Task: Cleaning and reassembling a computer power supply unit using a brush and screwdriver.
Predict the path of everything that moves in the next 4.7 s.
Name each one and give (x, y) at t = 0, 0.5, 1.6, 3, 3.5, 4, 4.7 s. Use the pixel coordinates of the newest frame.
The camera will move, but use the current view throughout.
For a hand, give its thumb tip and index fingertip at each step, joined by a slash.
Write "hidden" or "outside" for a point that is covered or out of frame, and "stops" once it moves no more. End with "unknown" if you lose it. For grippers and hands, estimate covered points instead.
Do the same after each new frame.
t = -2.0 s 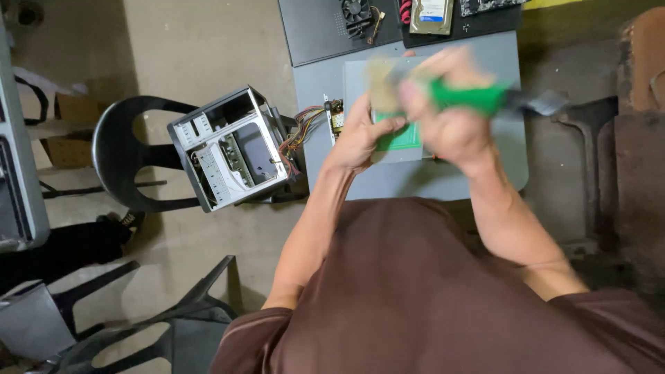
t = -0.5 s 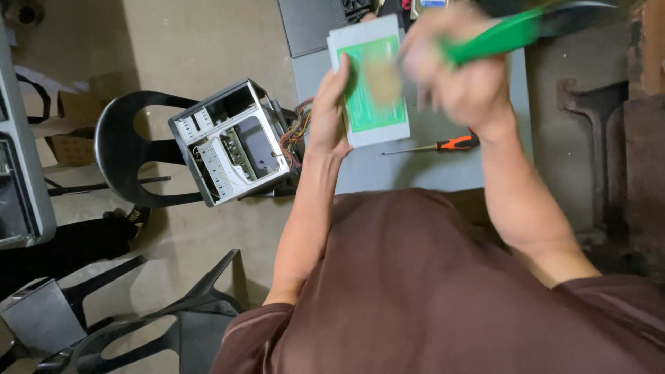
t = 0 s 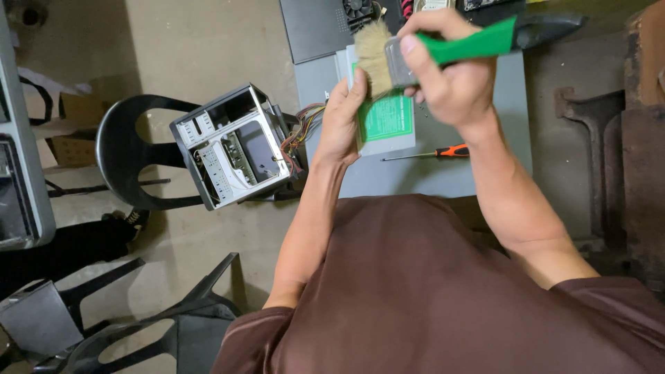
green-handled paintbrush: (457, 48) (498, 54) hidden (442, 57) (398, 86) (394, 113) (443, 130)
grey metal power supply cover with green label: (380, 104) (367, 84) (358, 81) (376, 94) (327, 94) (316, 94) (372, 80)
left hand: (361, 73)/(382, 77) (321, 62)/(335, 31) (292, 68)/(304, 34) (312, 76)/(348, 94) (278, 64)/(317, 38) (267, 80)/outside (329, 77)/outside
right hand: (420, 22)/(421, 27) (456, 39)/(448, 43) unknown

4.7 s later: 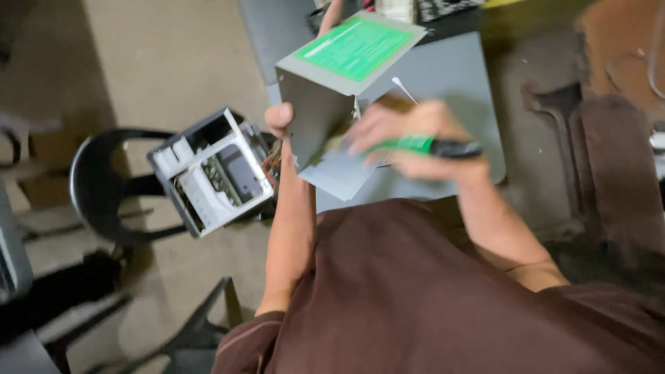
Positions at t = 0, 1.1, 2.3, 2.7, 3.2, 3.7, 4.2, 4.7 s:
green-handled paintbrush: (403, 145) (417, 105) (408, 74) (390, 90) (389, 90) stops
grey metal power supply cover with green label: (332, 104) (356, 95) (362, 97) (351, 100) stops
left hand: (289, 106)/(336, 8) (320, 78)/(355, 38) (316, 65)/(346, 55) (309, 72)/(345, 59) (309, 72)/(344, 57) (305, 70)/(345, 53) (307, 73)/(343, 58) (304, 69)/(345, 52)
right hand: (376, 152)/(369, 158) (375, 134)/(368, 122) (376, 77)/(368, 67) (376, 90)/(372, 66) (378, 95)/(377, 75) (376, 96)/(375, 78) stops

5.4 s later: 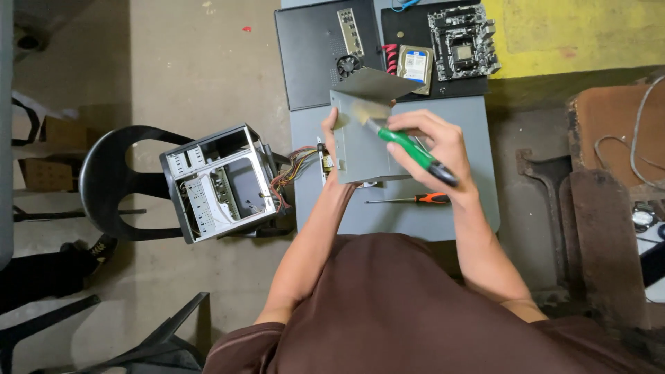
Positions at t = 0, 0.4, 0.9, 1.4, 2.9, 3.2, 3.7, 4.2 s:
green-handled paintbrush: (401, 142) (409, 136) (411, 138) (414, 134) (415, 144) (418, 142) (410, 156) (416, 135)
grey metal power supply cover with green label: (369, 130) (369, 131) (370, 135) (370, 135) (361, 137) (359, 140) (351, 135) (349, 129)
left hand: (334, 104)/(372, 98) (331, 104)/(366, 102) (339, 108)/(373, 101) (336, 109)/(373, 102) (333, 114)/(372, 102) (332, 118)/(367, 96) (321, 110)/(357, 75) (320, 104)/(359, 73)
right hand: (392, 142)/(391, 128) (394, 137)/(394, 124) (396, 138)/(397, 125) (396, 138)/(399, 126) (392, 146)/(387, 136) (397, 159)/(395, 155) (394, 153)/(390, 146) (401, 148)/(398, 141)

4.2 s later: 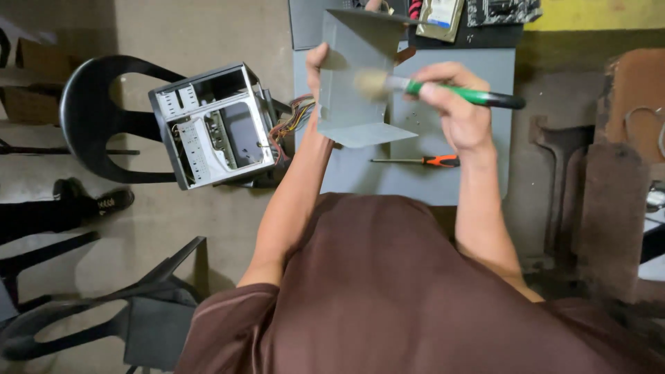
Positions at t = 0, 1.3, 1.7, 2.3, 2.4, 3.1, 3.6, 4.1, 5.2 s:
green-handled paintbrush: (436, 91) (510, 166) (509, 169) (456, 75) (471, 93) (503, 175) (516, 138) (522, 116) (348, 135)
grey metal power supply cover with green label: (359, 78) (309, 20) outside (308, 113) (335, 125) (469, 139) (482, 105) (479, 99) (456, 95)
open power supply unit with circuit board and wires: (347, 112) (347, 112) (347, 112) (347, 112) (347, 112) (347, 112) (349, 111) (344, 122) (351, 130)
left hand: (327, 43)/(378, 8) outside outside (290, 94)/(294, 96) (318, 105)/(320, 108) (424, 132)/(425, 132) (321, 125)/(319, 127) (312, 119)/(309, 121) (317, 133)/(320, 131)
right hand: (417, 105)/(415, 97) (518, 157)/(517, 160) (517, 158)/(516, 165) (460, 61)/(451, 76) (470, 63)/(458, 88) (486, 156)/(490, 152) (495, 123)/(504, 122) (497, 105)/(503, 104) (353, 121)/(357, 130)

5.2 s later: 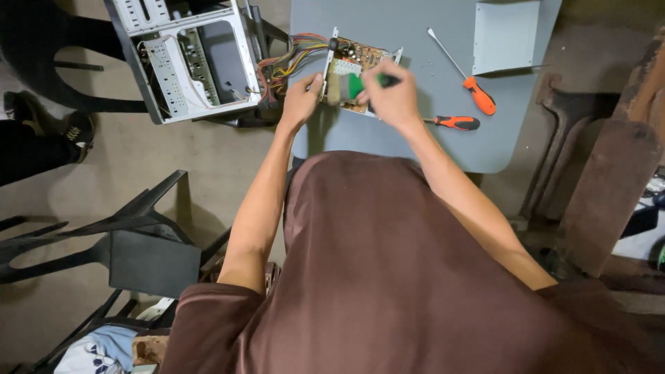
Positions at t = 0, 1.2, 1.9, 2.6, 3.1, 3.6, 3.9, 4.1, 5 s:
green-handled paintbrush: (359, 85) (342, 97) (351, 122) (382, 104) (379, 101) (386, 43) (372, 46) (370, 47) (372, 68)
left hand: (320, 75)/(323, 71) (323, 75)/(322, 92) (331, 78)/(329, 71) (332, 78)/(330, 73) (332, 77)/(330, 72) (329, 76)/(328, 57) (327, 76)/(330, 58) stops
right hand: (368, 68)/(370, 79) (340, 79)/(350, 90) (355, 139)/(351, 136) (381, 93)/(388, 105) (381, 95)/(387, 108) (391, 22)/(393, 53) (372, 45)/(374, 45) (369, 52)/(371, 50) (370, 67)/(374, 63)

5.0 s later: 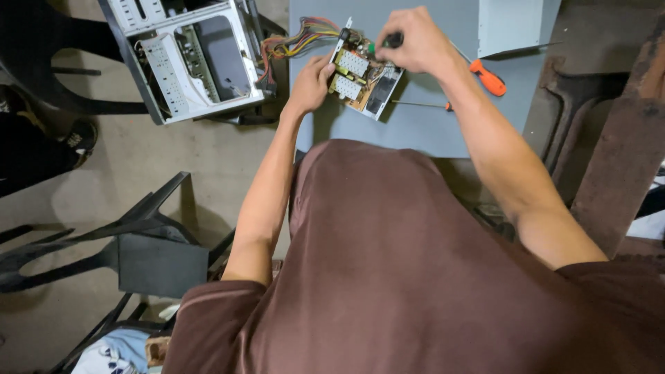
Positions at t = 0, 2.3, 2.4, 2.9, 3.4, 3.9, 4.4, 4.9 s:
green-handled paintbrush: (378, 48) outside outside (361, 9) (319, 32) stops
grey metal power supply cover with green label: (511, 25) (511, 25) (511, 25) (511, 25) (510, 29) (480, 59) (386, 60) (378, 77)
open power supply unit with circuit board and wires: (366, 73) (361, 81) (363, 71) (357, 72) (356, 81) (352, 90) stops
left hand: (331, 61)/(336, 46) (331, 57)/(335, 36) (330, 56)/(333, 34) (327, 61)/(325, 42) (326, 69)/(322, 52) (374, 41)/(382, 8) (367, 56)/(324, 27) (417, 125)/(364, 83)
right hand: (375, 49)/(378, 44) outside outside (389, 11)/(392, 10) (520, 52)/(506, 50) (538, 48)/(552, 35) (430, 8)/outside (456, 1)/outside

